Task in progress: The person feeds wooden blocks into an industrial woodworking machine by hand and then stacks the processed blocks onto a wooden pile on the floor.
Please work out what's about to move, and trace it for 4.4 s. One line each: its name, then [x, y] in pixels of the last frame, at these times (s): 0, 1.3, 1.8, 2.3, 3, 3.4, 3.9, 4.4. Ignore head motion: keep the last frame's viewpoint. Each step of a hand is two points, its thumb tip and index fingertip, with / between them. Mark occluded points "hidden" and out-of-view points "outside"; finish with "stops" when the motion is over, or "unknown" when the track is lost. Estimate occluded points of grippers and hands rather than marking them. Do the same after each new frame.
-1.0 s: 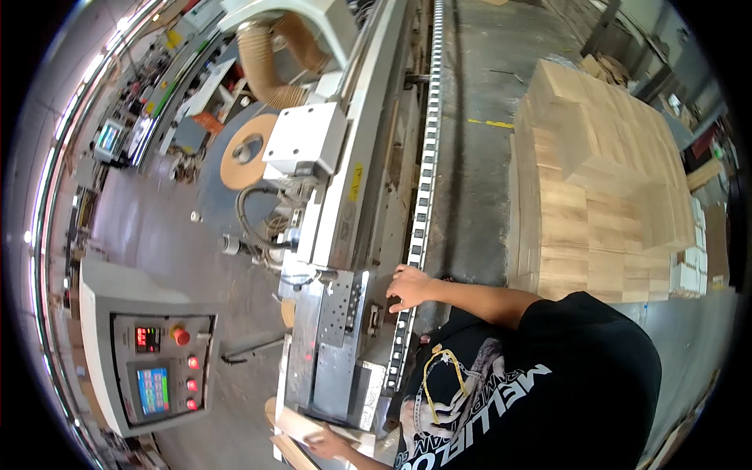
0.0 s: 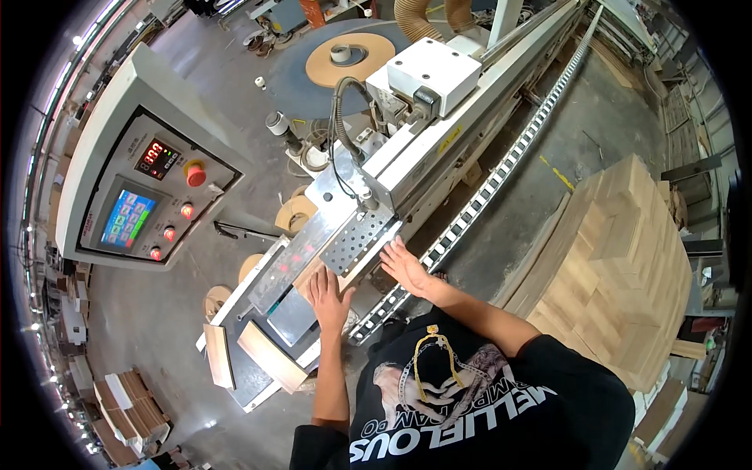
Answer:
light wooden block: [315, 280] [367, 255] hidden hidden hidden hidden hidden hidden
light wooden block: [271, 357] [271, 357] [249, 359] [246, 352] [304, 310] [308, 300] [330, 272] [399, 220]
left hand: [351, 290]/[332, 273] [368, 268]/[339, 259] [278, 347]/[258, 369] [284, 357]/[253, 363] [351, 288]/[332, 269] [350, 286]/[324, 271] [335, 304]/[313, 286] [354, 278]/[337, 271]
right hand: [392, 243]/[392, 240] [425, 208]/[430, 203] [401, 266]/[404, 246] [400, 271]/[405, 252] [396, 266]/[403, 251] [377, 264]/[376, 253] [379, 260]/[378, 250] [406, 231]/[402, 226]

